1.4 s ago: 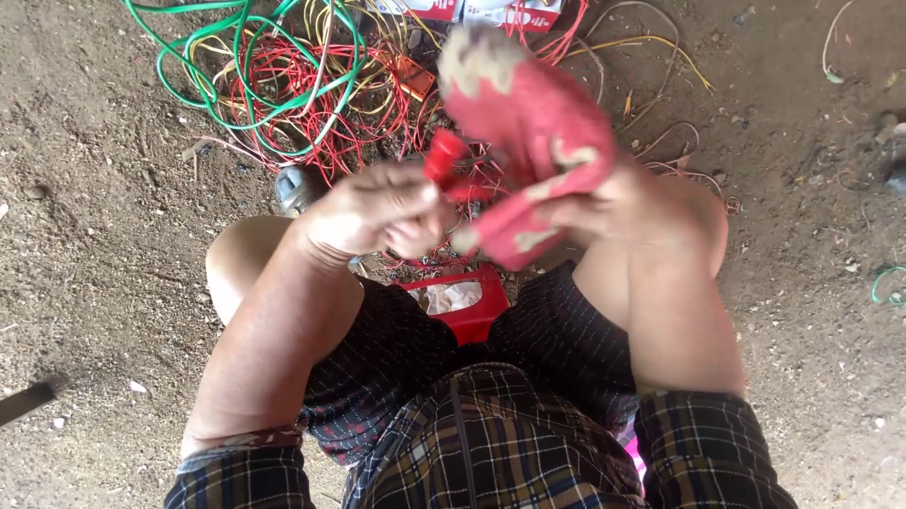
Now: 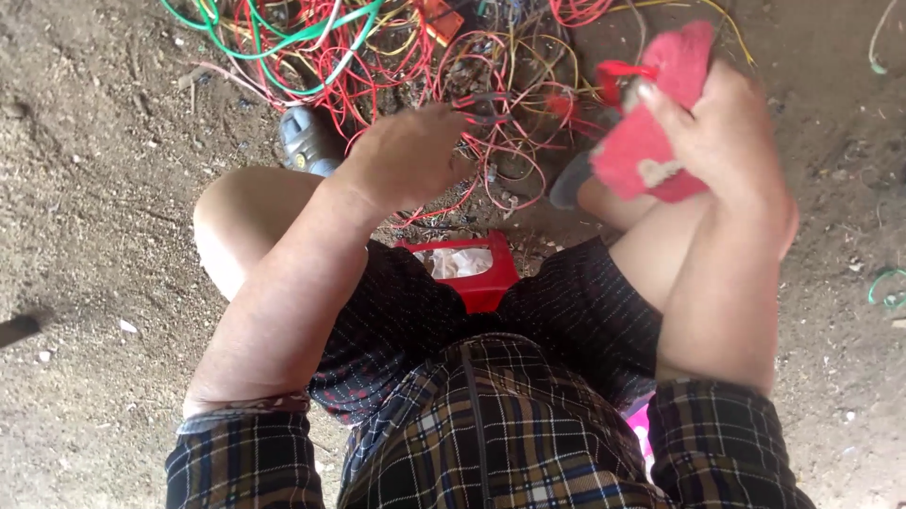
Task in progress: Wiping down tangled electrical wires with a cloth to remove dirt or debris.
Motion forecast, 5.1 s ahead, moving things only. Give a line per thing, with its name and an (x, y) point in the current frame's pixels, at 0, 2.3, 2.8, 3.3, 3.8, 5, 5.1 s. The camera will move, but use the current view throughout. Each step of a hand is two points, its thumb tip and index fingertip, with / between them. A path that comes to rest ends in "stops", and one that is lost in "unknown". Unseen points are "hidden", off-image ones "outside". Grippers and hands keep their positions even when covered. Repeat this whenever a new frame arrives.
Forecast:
red and beige cloth glove: (658, 124) hidden hidden (669, 13) (560, 141) (388, 247) (388, 244)
bright red wire bundle: (606, 78) hidden hidden (580, 10) stops
left hand: (474, 165)/(453, 134) (504, 192)/(498, 197) (501, 199)/(494, 207) (489, 214)/(474, 220) (489, 262)/(487, 266) (447, 270)/(446, 267) (443, 271)/(442, 266)

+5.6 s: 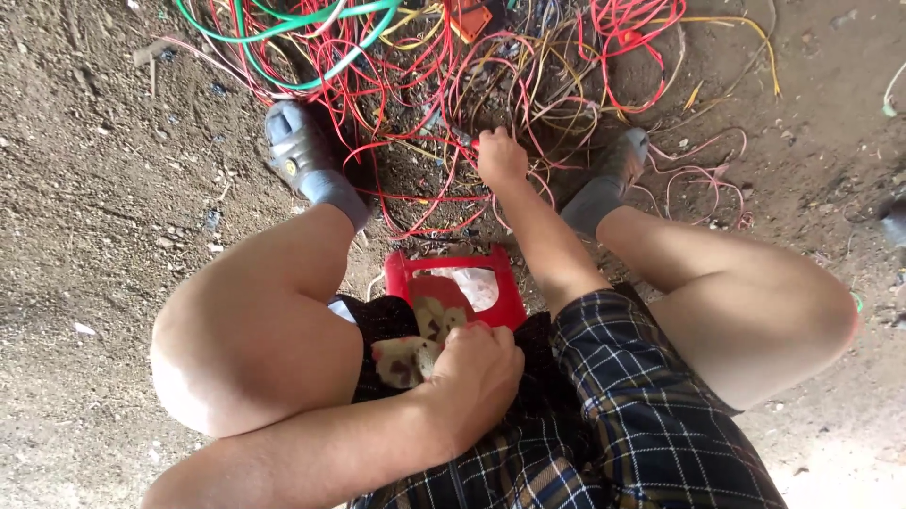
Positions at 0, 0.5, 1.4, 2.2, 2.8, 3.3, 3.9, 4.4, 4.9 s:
red and beige cloth glove: (428, 332) (428, 340) (418, 359) (411, 350) (412, 340) (423, 335) (425, 345) (428, 346) (430, 367)
red-handled pliers: (464, 140) (526, 147) (441, 204) (411, 111) (377, 62) (378, 63) (387, 78) stops
long pink wire: (474, 120) (474, 120) (474, 120) (474, 120) (474, 120) (474, 120) (479, 172) (517, 141) (688, 238)
left hand: (496, 375)/(490, 360) (509, 374)/(502, 375) (495, 398)/(491, 392) (487, 413)/(491, 383) (485, 388)/(481, 359) (489, 400)/(491, 373) (502, 399)/(500, 376) (498, 387)/(506, 367) (518, 389)/(512, 374)
right hand: (497, 161)/(490, 153) (517, 164)/(520, 160) (431, 236)/(439, 236) (396, 128)/(404, 142) (373, 79)/(387, 88) (406, 77)/(401, 53) (487, 213)/(475, 195) (545, 173)/(542, 178) (776, 234)/(757, 227)

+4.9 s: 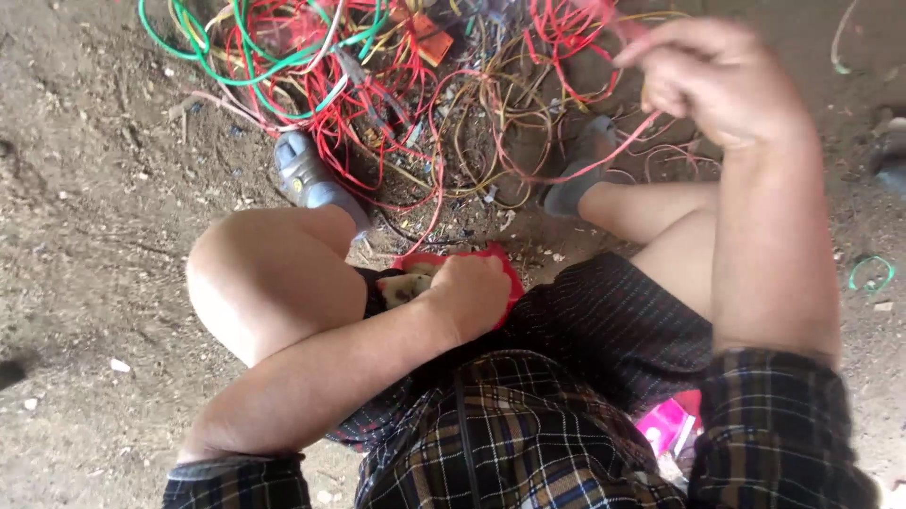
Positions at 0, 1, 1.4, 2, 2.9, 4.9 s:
red and beige cloth glove: (408, 286) (422, 219) (458, 199) (524, 180) (710, 87) (683, 90)
long pink wire: (616, 134) (370, 87) (432, 88) (552, 91) (635, 130) (572, 149)
left hand: (490, 295)/(486, 289) (396, 101)/(420, 102) (470, 118)/(477, 129) (529, 198)/(530, 192) (532, 238)/(527, 248) outside/(41, 110)
right hand: (645, 64)/(624, 57) (522, 262)/(517, 258) (477, 204)/(480, 183) (475, 170)/(477, 146) outside/(668, 14) (694, 13)/(726, 26)

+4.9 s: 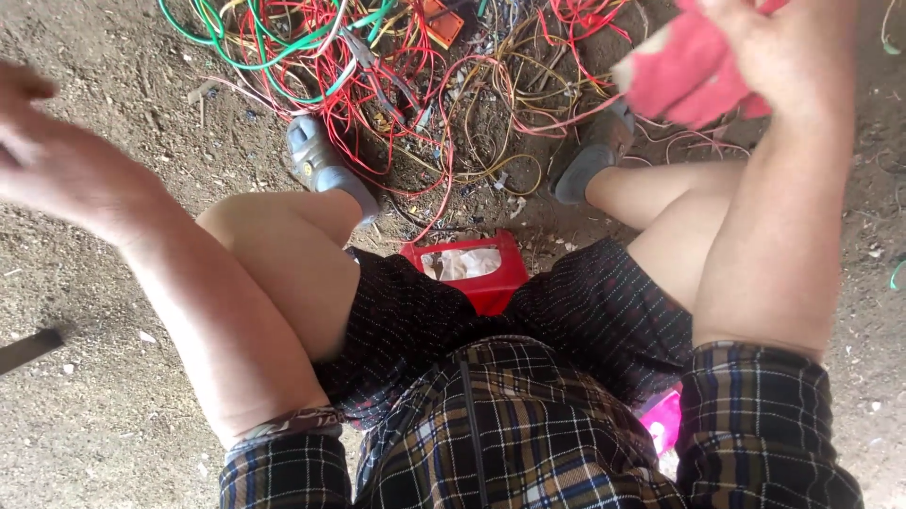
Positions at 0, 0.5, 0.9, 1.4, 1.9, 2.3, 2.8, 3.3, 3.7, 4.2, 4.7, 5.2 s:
red and beige cloth glove: (687, 71) (545, 117) (533, 124) (577, 96) (610, 101) (597, 98) (546, 95) (579, 51) (612, 84) (547, 110) (577, 53) (701, 3)
long pink wire: (545, 127) (485, 62) (471, 59) (365, 77) (256, 94) (382, 12) (504, 83) (357, 54) (204, 131) (283, 57) (433, 80) (195, 85)
left hand: (8, 87)/(48, 91) (532, 97)/(511, 35) (492, 68)/(514, 51) (217, 3)/(217, 5) (5, 79)/(39, 125) (302, 25)/(358, 5) (509, 137)/(519, 113) (365, 88)/(335, 93) outside/(14, 128) (278, 84)/(312, 47) (448, 117)/(454, 112) (57, 22)/(103, 54)
right hand: outside/(732, 1) (509, 101)/(531, 89) (503, 134)/(512, 95) (542, 98)/(586, 78) (569, 95)/(614, 80) (572, 91)/(563, 68) (542, 117)/(554, 109) (534, 56)/(564, 36) (588, 81)/(629, 77) (526, 111)/(532, 107) (583, 69)/(605, 49) (670, 54)/(678, 49)

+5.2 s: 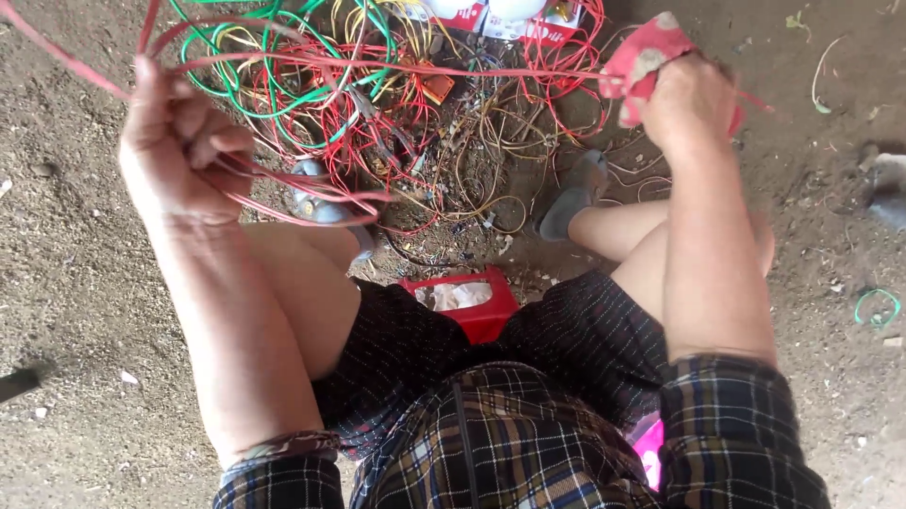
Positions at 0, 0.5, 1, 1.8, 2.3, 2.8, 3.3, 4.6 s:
red and beige cloth glove: (651, 68) (645, 63) (538, 20) (421, 121) (302, 109) outside outside outside
red-handled pliers: (377, 122) (377, 122) (377, 122) (377, 122) (377, 122) (377, 122) (377, 122) (390, 166)
long pink wire: (234, 120) (310, 116) (499, 118) (132, 119) (63, 121) (53, 80) (56, 49) (142, 33)
left hand: (142, 64)/(171, 90) (328, 101)/(316, 84) (486, 153)/(485, 132) (74, 81)/(88, 66) (47, 79)/(61, 92) (57, 62)/(70, 74) (66, 53)/(66, 53) (164, 31)/(167, 37)
right hand: (631, 107)/(636, 103) (578, 149)/(556, 134) (514, 144)/(530, 109) (503, 117)/(511, 102) (415, 90)/(461, 113) outside (329, 26)/outside (389, 182)/(372, 151)

